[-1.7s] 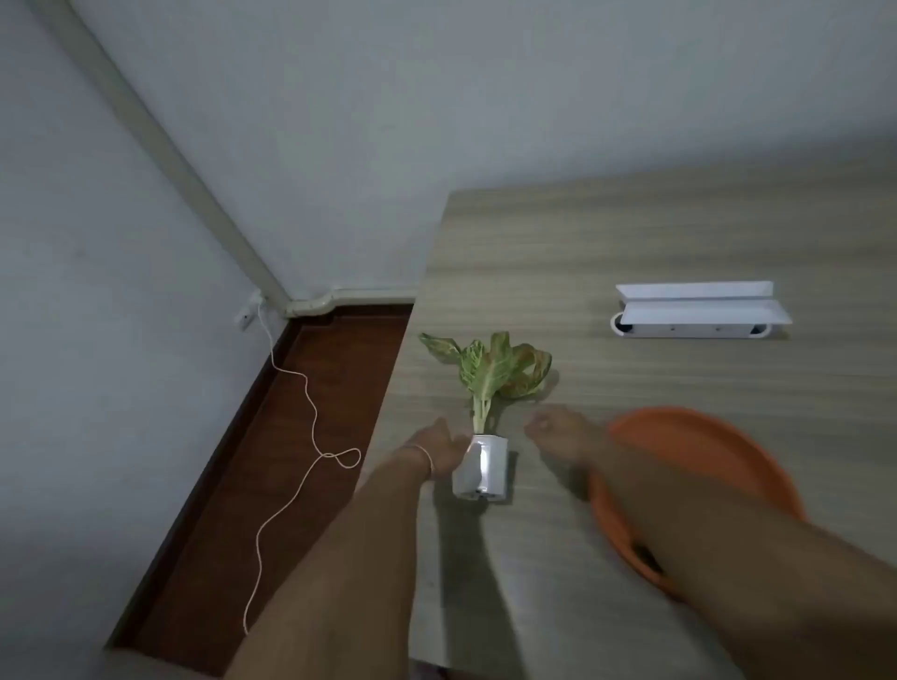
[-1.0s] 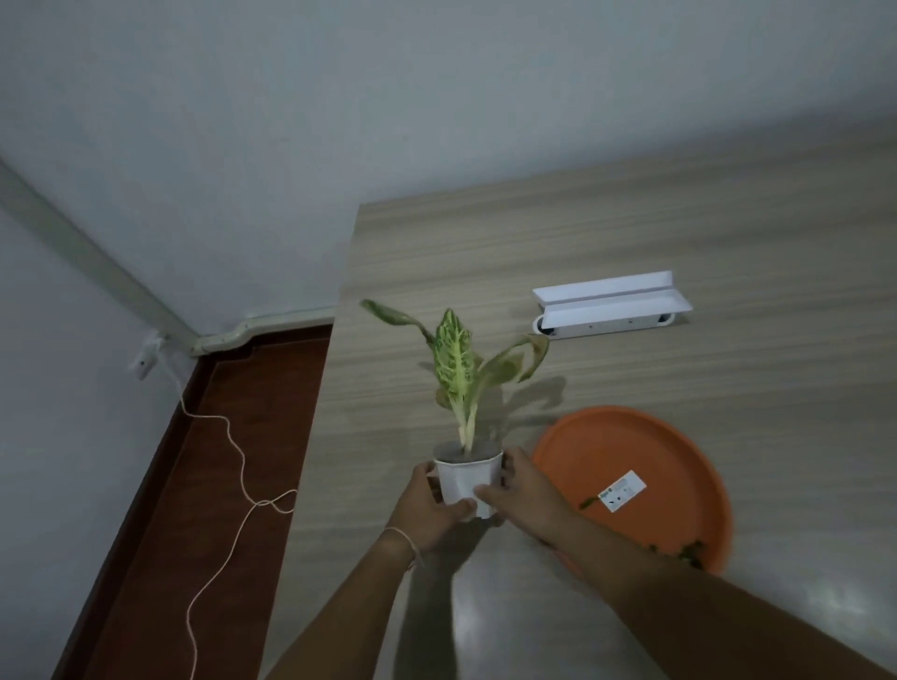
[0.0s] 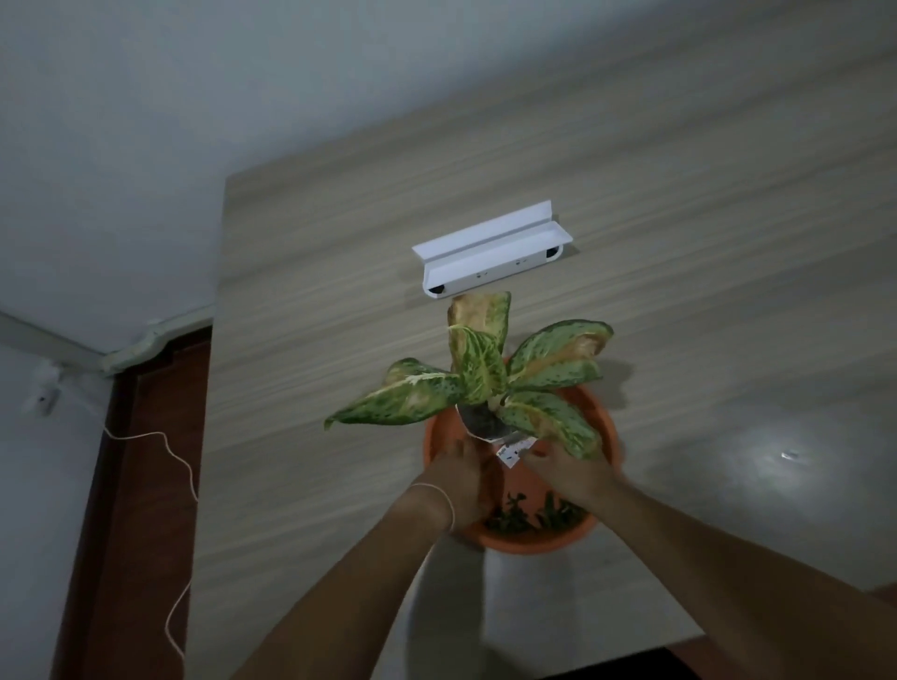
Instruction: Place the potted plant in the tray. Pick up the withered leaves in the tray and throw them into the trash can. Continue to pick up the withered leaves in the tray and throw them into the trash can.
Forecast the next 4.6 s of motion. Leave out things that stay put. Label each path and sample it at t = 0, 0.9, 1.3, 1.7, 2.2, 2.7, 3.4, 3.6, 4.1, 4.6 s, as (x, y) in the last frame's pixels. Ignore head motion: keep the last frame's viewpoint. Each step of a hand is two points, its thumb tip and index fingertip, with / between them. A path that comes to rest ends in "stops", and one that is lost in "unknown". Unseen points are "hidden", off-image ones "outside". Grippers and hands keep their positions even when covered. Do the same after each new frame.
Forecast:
bunch of withered leaves: (510, 517) (512, 505) (509, 482) (460, 472) (309, 593) outside outside stops
left hand: (486, 502)/(488, 443) (514, 513)/(512, 506) (490, 501)/(493, 503) (451, 521)/(445, 517) outside outside outside outside (344, 606)/(348, 606) (552, 527)/(547, 513)
right hand: (525, 463)/(528, 441) (510, 521)/(515, 506) (527, 496)/(516, 490) (492, 505)/(498, 517) outside outside outside outside (473, 534)/(464, 534) (572, 523)/(568, 491)

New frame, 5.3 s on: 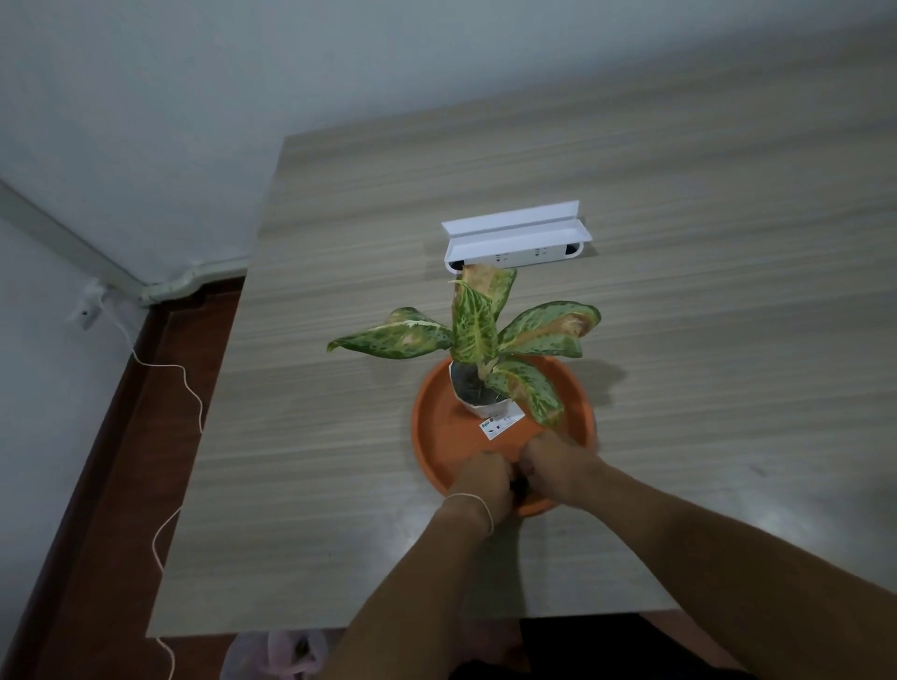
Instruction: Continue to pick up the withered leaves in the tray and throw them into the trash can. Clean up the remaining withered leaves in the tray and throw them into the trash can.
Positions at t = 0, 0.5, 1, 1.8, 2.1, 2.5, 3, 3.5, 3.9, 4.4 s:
bunch of withered leaves: (519, 484) (456, 444) (258, 559) (180, 668) (217, 662) outside stops
left hand: (513, 484)/(513, 486) (427, 462)/(432, 458) (131, 676)/(134, 665) outside outside outside outside (321, 495)/(320, 485) (481, 479)/(476, 457) (520, 485)/(510, 470)
right hand: (535, 476)/(534, 487) (485, 452)/(484, 460) (211, 595)/(213, 602) outside outside outside (131, 649)/(145, 636) (422, 464)/(425, 464) (549, 472)/(559, 470) (510, 501)/(518, 478)

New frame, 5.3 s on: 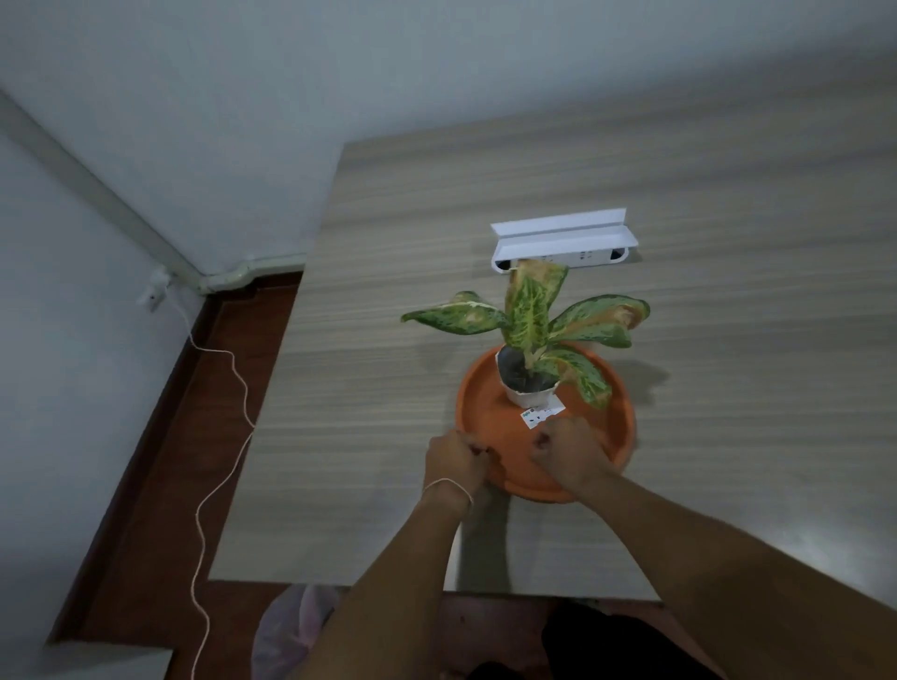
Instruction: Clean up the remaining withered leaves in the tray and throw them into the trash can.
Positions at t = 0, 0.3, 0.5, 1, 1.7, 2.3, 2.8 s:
small withered leaf scraps: (510, 444) (431, 466) (386, 492) (304, 538) (179, 641) outside outside
left hand: (489, 455)/(489, 452) (398, 487)/(406, 481) (353, 514)/(360, 508) (266, 576)/(271, 569) outside/(144, 677) outside outside
right hand: (542, 451)/(542, 458) (459, 466)/(457, 474) (412, 487)/(403, 495) (328, 528)/(327, 537) (193, 629)/(193, 636) outside outside

